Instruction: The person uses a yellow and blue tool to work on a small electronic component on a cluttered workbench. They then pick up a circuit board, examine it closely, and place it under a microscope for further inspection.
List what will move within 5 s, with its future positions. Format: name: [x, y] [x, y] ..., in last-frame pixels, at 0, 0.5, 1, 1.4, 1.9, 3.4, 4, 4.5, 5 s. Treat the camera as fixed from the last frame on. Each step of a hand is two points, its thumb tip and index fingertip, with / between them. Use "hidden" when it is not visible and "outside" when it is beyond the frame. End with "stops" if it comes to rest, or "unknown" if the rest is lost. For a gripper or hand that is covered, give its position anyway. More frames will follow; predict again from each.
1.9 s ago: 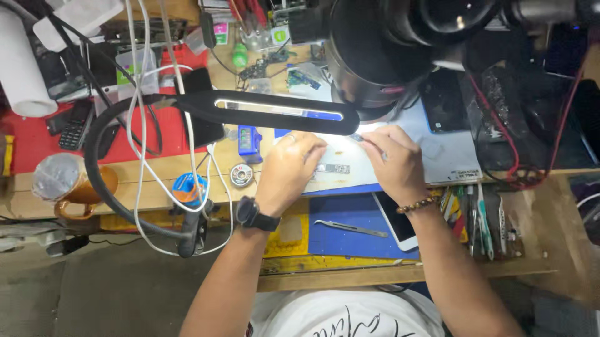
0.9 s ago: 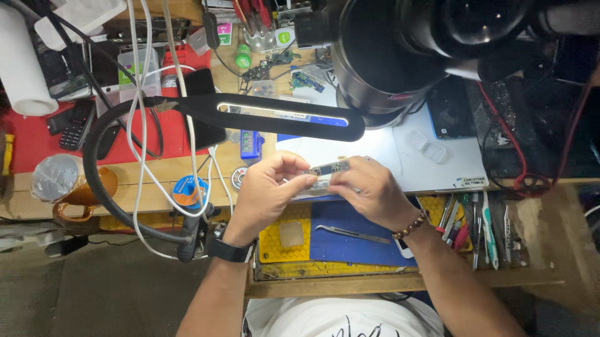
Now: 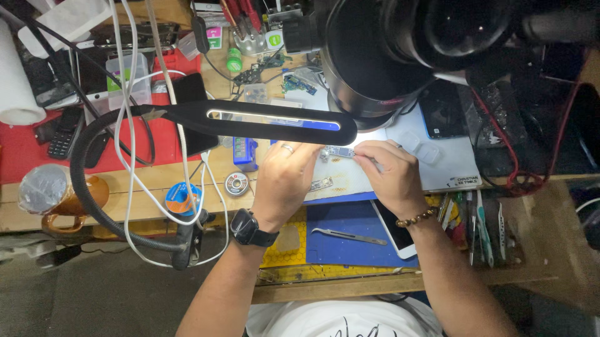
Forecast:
L-shaped phone logic board: [339, 153] [336, 151] [345, 150] [346, 152] [353, 147] stops
left hand: [313, 153]/[321, 142] [319, 163]/[318, 147] [329, 159]/[325, 149] [327, 166]/[327, 157] [330, 164]/[333, 156] [325, 161]/[328, 150] [328, 164]/[331, 156] [327, 165]/[328, 158] [331, 158]/[330, 145]
right hand: [356, 157]/[357, 150] [355, 156]/[357, 147] [367, 152]/[366, 145] [362, 158]/[364, 152] [368, 156]/[370, 150] [371, 159]/[373, 152] [370, 159]/[375, 160] [369, 156]/[371, 152] [372, 152]/[372, 149]

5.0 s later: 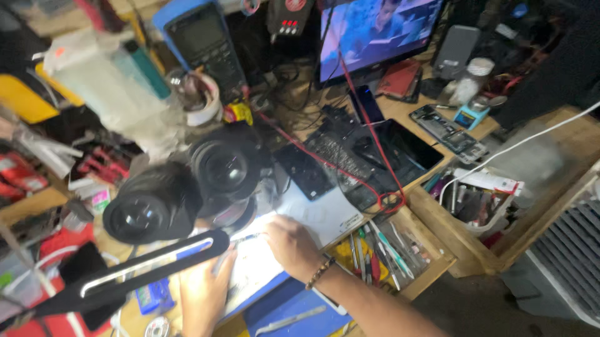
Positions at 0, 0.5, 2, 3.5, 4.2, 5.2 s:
right hand: [266, 234]/[265, 232] [293, 198]/[291, 197] [239, 118]/[237, 114] [254, 146]/[235, 127] [295, 239]/[299, 237] [269, 247]/[268, 244]

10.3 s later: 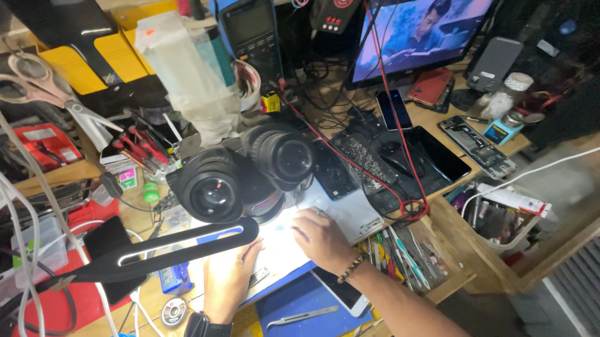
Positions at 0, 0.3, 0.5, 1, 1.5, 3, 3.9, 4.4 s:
left hand: [260, 246]/[257, 236] [259, 245]/[255, 235] [258, 246]/[256, 235] [258, 250]/[258, 242] [259, 252]/[259, 243] [259, 255]/[258, 245] [261, 254]/[261, 244] [244, 254]/[250, 242]

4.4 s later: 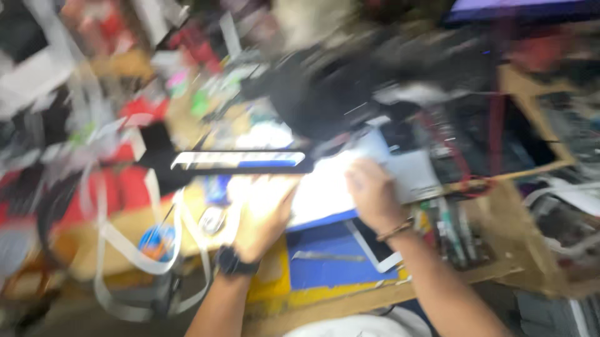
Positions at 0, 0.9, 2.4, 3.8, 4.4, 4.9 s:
phone logic board with antenna wire: [292, 219] [272, 224] [282, 230] [266, 204] stops
L-shaped phone logic board: [324, 178] [309, 182] [295, 218] stops
left hand: [290, 192]/[297, 182] [271, 243]/[255, 225] [278, 239]/[268, 219] [257, 223]/[259, 210] [257, 217]/[260, 206] [255, 213]/[260, 208]
right hand: [348, 176]/[348, 170] [328, 183]/[330, 178] [316, 214]/[313, 212] [287, 194]/[284, 183] [286, 194]/[284, 184] [285, 201]/[282, 189]

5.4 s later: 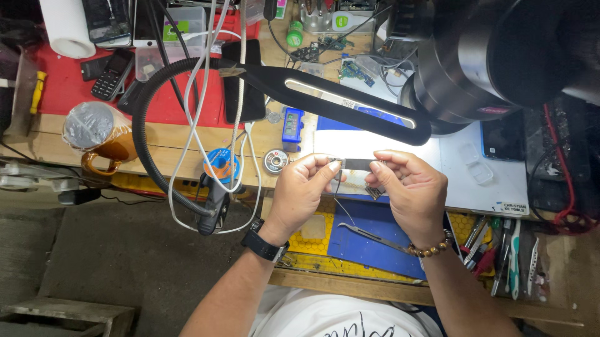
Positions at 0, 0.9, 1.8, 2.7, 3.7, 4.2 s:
L-shaped phone logic board: [375, 191] [375, 189] [373, 190] [376, 192] [393, 189] [387, 189]
left hand: [336, 165]/[342, 166] [346, 177]/[349, 162] [333, 168]/[347, 164] [337, 181]/[338, 158] [333, 181]/[331, 158] [332, 180]/[330, 157]
right hand: [375, 167]/[376, 155] [381, 170]/[381, 159] [391, 172]/[387, 162] [376, 185]/[378, 181] [407, 192]/[407, 182] [399, 202]/[401, 192]

